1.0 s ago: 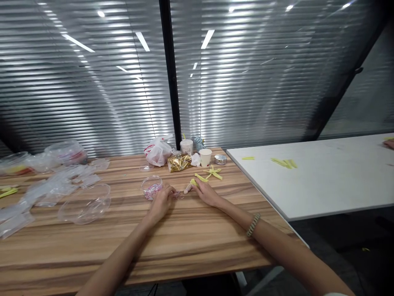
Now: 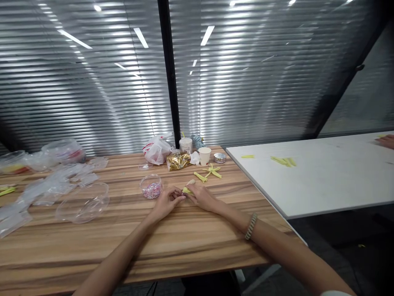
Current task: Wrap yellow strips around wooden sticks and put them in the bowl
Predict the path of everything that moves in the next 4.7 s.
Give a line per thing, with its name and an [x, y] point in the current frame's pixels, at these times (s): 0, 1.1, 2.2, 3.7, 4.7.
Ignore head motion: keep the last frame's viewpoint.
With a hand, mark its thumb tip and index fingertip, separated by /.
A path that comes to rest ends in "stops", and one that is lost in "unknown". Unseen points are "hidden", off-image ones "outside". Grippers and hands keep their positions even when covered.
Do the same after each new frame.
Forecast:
left hand: [185, 196]/[184, 195] [185, 200]/[189, 204] [185, 199]/[187, 193] [186, 193]/[188, 197] [183, 192]/[183, 197]
right hand: [186, 195]/[186, 192] [190, 189]/[189, 187] [185, 199]/[180, 183] [189, 191]/[191, 191] [189, 197]/[183, 196]

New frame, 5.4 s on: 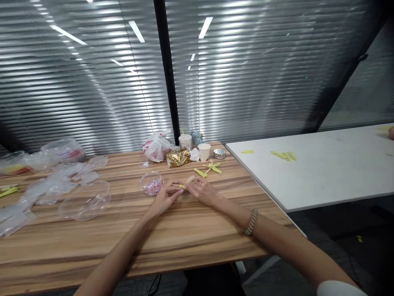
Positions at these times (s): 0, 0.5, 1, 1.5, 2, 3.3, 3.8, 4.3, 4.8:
left hand: [184, 192]/[187, 194] [183, 191]/[181, 185] [178, 184]/[176, 185] [182, 193]/[181, 192] [181, 194]/[179, 190] [177, 193]/[177, 194] [176, 190]/[176, 192] [177, 187]/[178, 189] [179, 190]/[180, 188]
right hand: [190, 190]/[187, 188] [187, 192]/[187, 190] [189, 189]/[187, 186] [197, 181]/[190, 177] [197, 187]/[190, 181] [210, 172]/[207, 164] [212, 169]/[209, 163] [243, 156]/[241, 152] [252, 155]/[250, 156]

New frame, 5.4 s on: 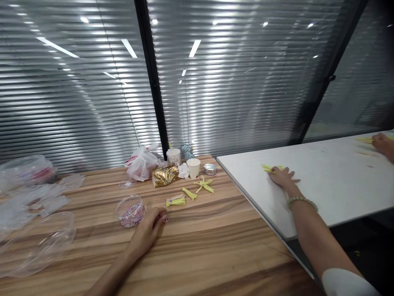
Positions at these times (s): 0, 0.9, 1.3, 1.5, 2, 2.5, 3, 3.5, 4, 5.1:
narrow tied yellow strip bundle: [190, 193] [190, 193] [190, 193] [190, 193] [186, 193] [174, 197] stops
splayed yellow strip bundle: [204, 184] [204, 184] [204, 184] [204, 184] [204, 184] [204, 184] [204, 187] [183, 192] [160, 209] [163, 207]
bunch of loose yellow strips: [271, 169] [240, 160] [169, 238] [162, 236] [161, 243] stops
left hand: [165, 217]/[167, 213] [165, 216]/[168, 212] [164, 215]/[168, 213] [165, 215]/[169, 214] [165, 215]/[169, 215] [165, 215]/[169, 215] [165, 216]/[166, 214] [159, 211]/[164, 203] [162, 214]/[162, 196] [162, 213]/[167, 213]
right hand: [270, 171]/[271, 171] [240, 164]/[240, 164] [190, 234]/[187, 232] [186, 235]/[185, 231] [190, 194]/[191, 193] [178, 193]/[176, 193] [203, 182]/[199, 178] [184, 190]/[183, 187] [160, 214]/[160, 211] [164, 209]/[164, 205]

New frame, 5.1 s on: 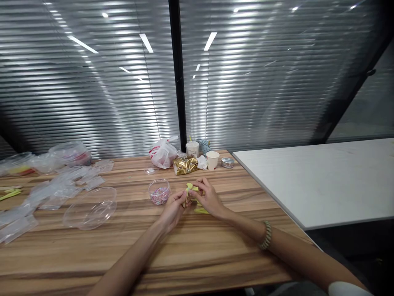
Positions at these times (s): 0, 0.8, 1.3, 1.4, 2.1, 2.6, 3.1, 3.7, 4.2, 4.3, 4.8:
splayed yellow strip bundle: [191, 188] [194, 187] [193, 189] [193, 190] [199, 173] [192, 182] stops
left hand: [190, 193]/[193, 194] [188, 196]/[193, 189] [191, 195]/[193, 200] [192, 198]/[191, 205] [194, 198]/[194, 194] [192, 204]/[193, 202] [190, 203]/[191, 204] [189, 201]/[188, 204] [190, 201]/[190, 204] [190, 199]/[190, 202] [190, 197]/[189, 192]
right hand: [191, 190]/[189, 188] [193, 185]/[195, 189] [193, 187]/[195, 189] [193, 189]/[194, 191] [197, 176]/[197, 174] [192, 180]/[191, 179] [198, 203]/[196, 196] [203, 202]/[199, 202] [205, 193]/[202, 186] stops

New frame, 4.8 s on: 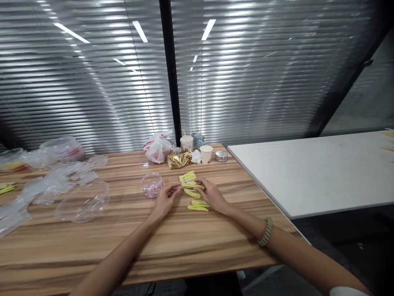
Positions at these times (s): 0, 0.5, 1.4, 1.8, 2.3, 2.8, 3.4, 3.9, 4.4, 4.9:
small bundle of yellow strips: [191, 186] [188, 190] [189, 190] [190, 189] [192, 190] [204, 186] [197, 190] [191, 193] [191, 195] [194, 195]
left hand: [181, 190]/[182, 185] [181, 187]/[186, 188] [185, 191]/[185, 186] [186, 192]/[187, 190] [188, 196]/[190, 194] [182, 191]/[185, 187] [185, 198]/[191, 191] stops
right hand: [196, 188]/[193, 182] [193, 189]/[189, 186] [194, 187]/[191, 186] [195, 184]/[194, 182] [197, 184]/[195, 180] [202, 176]/[201, 175] [199, 188]/[196, 188] [194, 194]/[188, 189] [194, 195]/[187, 190] [192, 200]/[186, 191]

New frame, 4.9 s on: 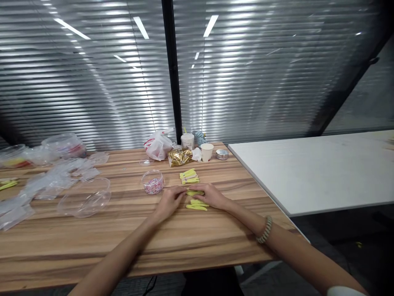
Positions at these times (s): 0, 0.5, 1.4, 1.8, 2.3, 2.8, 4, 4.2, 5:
small bundle of yellow strips: [195, 192] [193, 191] [191, 191] [188, 191] [187, 190] [188, 193] [194, 186] [192, 187] [191, 189]
right hand: [193, 197]/[186, 188] [193, 196]/[187, 187] [195, 195]/[189, 190] [194, 193]/[187, 189] [194, 195]/[186, 189] [191, 198]/[189, 195] [194, 190]/[193, 192] stops

